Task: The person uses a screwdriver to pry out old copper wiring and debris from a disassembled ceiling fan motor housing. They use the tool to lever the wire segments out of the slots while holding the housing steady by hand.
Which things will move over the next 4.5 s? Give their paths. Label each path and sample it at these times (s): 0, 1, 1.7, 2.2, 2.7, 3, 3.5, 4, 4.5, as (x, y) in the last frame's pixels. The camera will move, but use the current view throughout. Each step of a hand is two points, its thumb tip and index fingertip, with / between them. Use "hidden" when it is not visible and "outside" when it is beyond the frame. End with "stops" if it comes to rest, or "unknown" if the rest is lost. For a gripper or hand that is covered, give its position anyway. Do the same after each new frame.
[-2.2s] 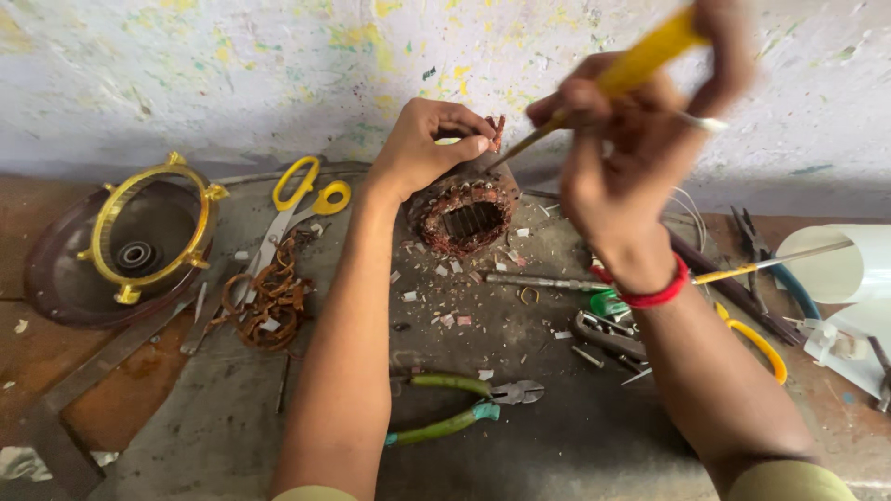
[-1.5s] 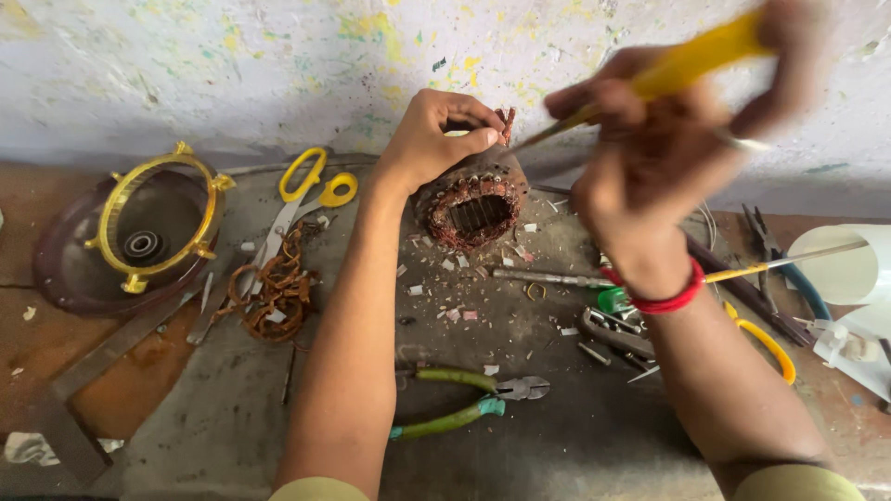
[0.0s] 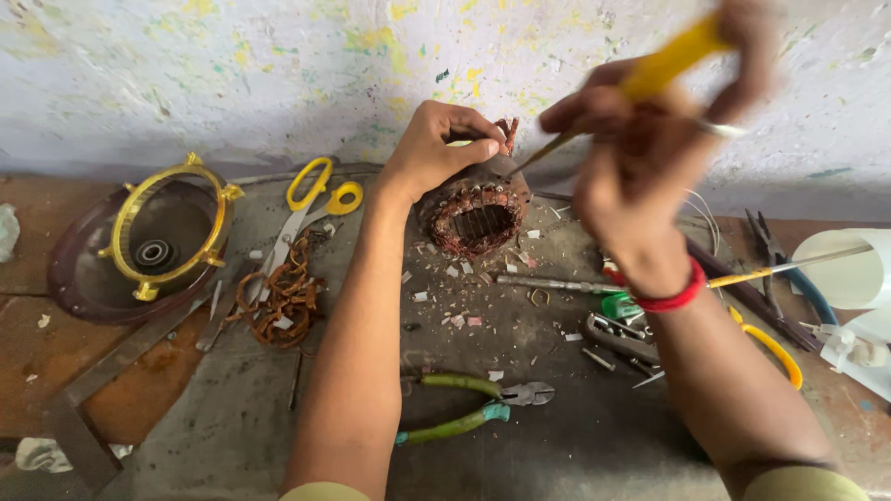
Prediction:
yellow-handled screwdriver: (624, 92) (595, 85) (597, 102) (595, 93) (647, 79) (686, 82) (564, 103) (596, 101) (591, 103)
right hand: (617, 101)/(717, 46) (582, 93)/(680, 14) (571, 109)/(681, 37) (579, 103)/(677, 25) (583, 119)/(664, 46) (585, 122)/(687, 49) (559, 113)/(606, 50) (560, 114)/(625, 48) (562, 114)/(596, 72)

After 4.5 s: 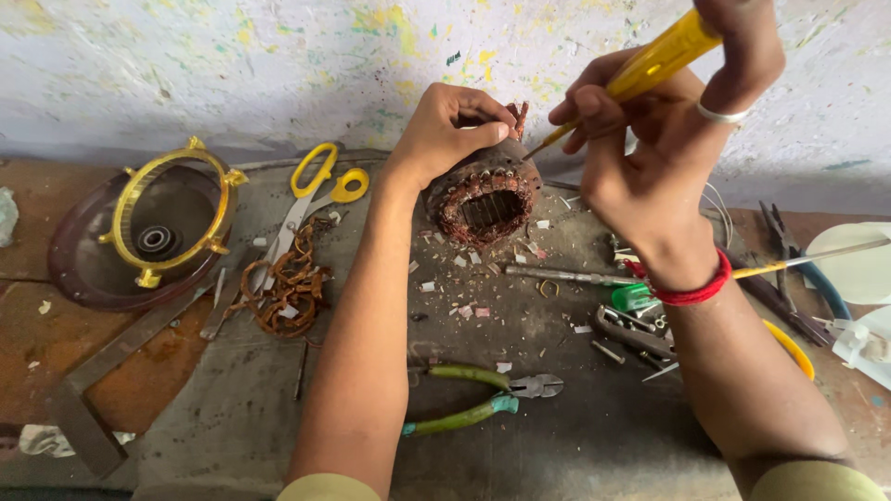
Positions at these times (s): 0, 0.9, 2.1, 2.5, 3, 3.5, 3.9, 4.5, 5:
yellow-handled screwdriver: (621, 86) (625, 98) (619, 89) (670, 82) (589, 104) (680, 87) (597, 99) (603, 100) (655, 89)
right hand: (586, 98)/(631, 52) (596, 103)/(655, 49) (612, 100)/(693, 12) (628, 90)/(661, 47) (585, 118)/(631, 36) (595, 116)/(669, 36) (621, 101)/(621, 85) (591, 121)/(679, 40) (624, 99)/(626, 80)

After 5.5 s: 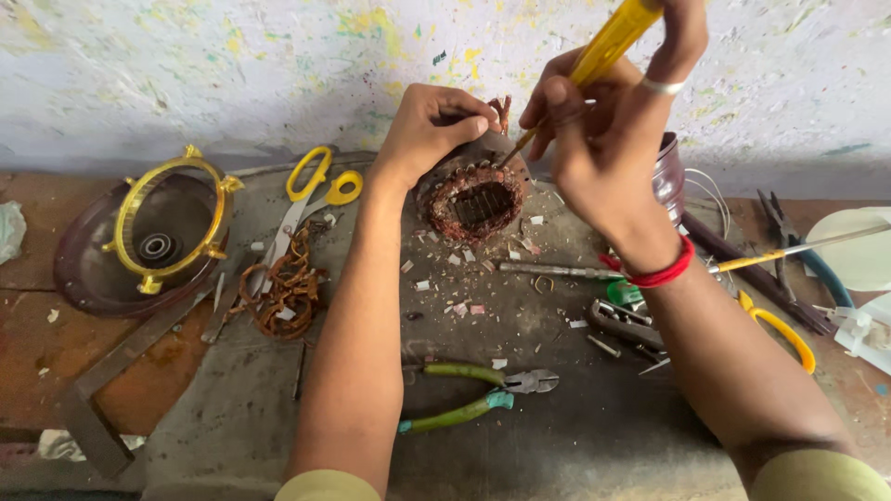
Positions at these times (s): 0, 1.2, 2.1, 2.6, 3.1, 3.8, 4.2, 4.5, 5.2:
yellow-handled screwdriver: (579, 81) (584, 80) (597, 77) (586, 78) (592, 76) (597, 68) (576, 73) (566, 74) (547, 79)
motor stator with copper windings: (473, 188) (471, 191) (482, 192) (489, 194) stops
left hand: (484, 124)/(491, 118) (483, 132)/(492, 124) (504, 127)/(519, 123) (509, 132)/(530, 126) (517, 137)/(539, 124) (515, 135)/(536, 121) (519, 134)/(536, 120) stops
right hand: (559, 82)/(663, 14) (564, 83)/(649, 15) (575, 71)/(707, 2) (592, 51)/outside (580, 71)/outside (556, 65)/outside (553, 67)/outside (551, 80)/outside (543, 102)/outside

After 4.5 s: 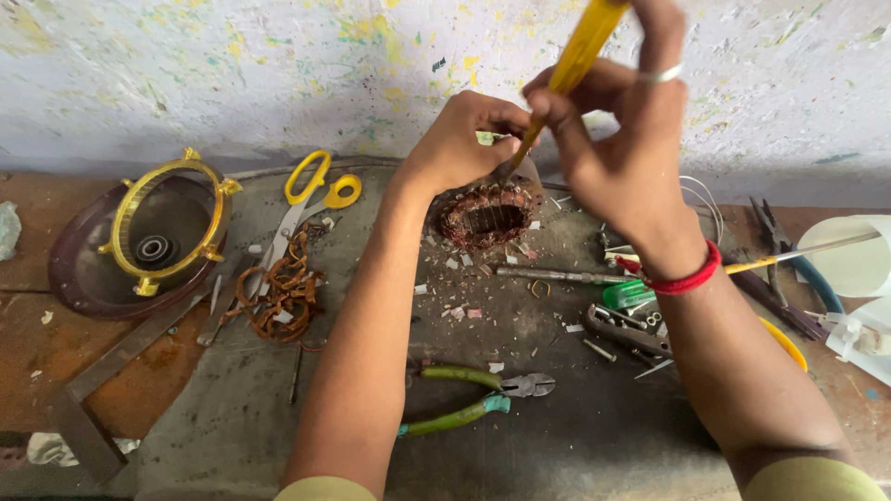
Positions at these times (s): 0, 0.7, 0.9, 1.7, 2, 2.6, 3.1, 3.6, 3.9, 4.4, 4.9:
yellow-handled screwdriver: (562, 84) (545, 88) (558, 86) (581, 87) (572, 91) (610, 96) (565, 117) (591, 97) (595, 93) (557, 93) (558, 88)
left hand: (517, 142)/(534, 127) (521, 143)/(536, 132) (520, 143)/(538, 130) (532, 148)/(551, 131) (548, 148)/(559, 140) (539, 151)/(561, 139) (528, 160)/(558, 138) (527, 148)/(551, 134) (527, 146)/(541, 137) (536, 165)/(534, 138) (533, 160)/(533, 134)
right hand: (548, 89)/(633, 2) (540, 110)/(600, 11) (551, 93)/outside (562, 85)/outside (572, 95)/outside (632, 53)/(680, 21) (566, 97)/(605, 52) (630, 38)/(643, 10) (615, 33)/(654, 13) (550, 74)/(577, 51) (554, 66)/(580, 46)

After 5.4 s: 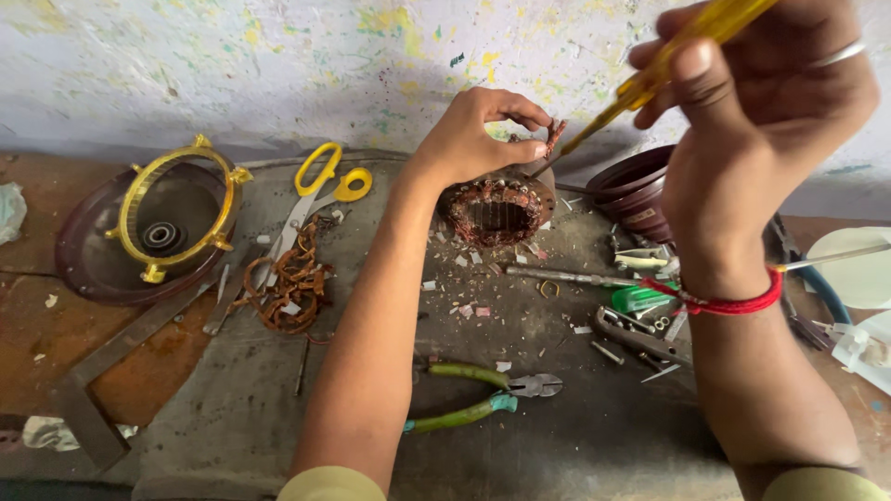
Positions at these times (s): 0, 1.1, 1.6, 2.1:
yellow-handled screwdriver: (649, 81) (612, 85) (583, 94) (581, 95)
left hand: (539, 150)/(549, 122) (527, 145)/(541, 100) (520, 146)/(543, 102) (525, 145)/(550, 104)
right hand: (680, 43)/(718, 20) (613, 80)/outside (564, 81)/(649, 3) (567, 81)/(635, 8)

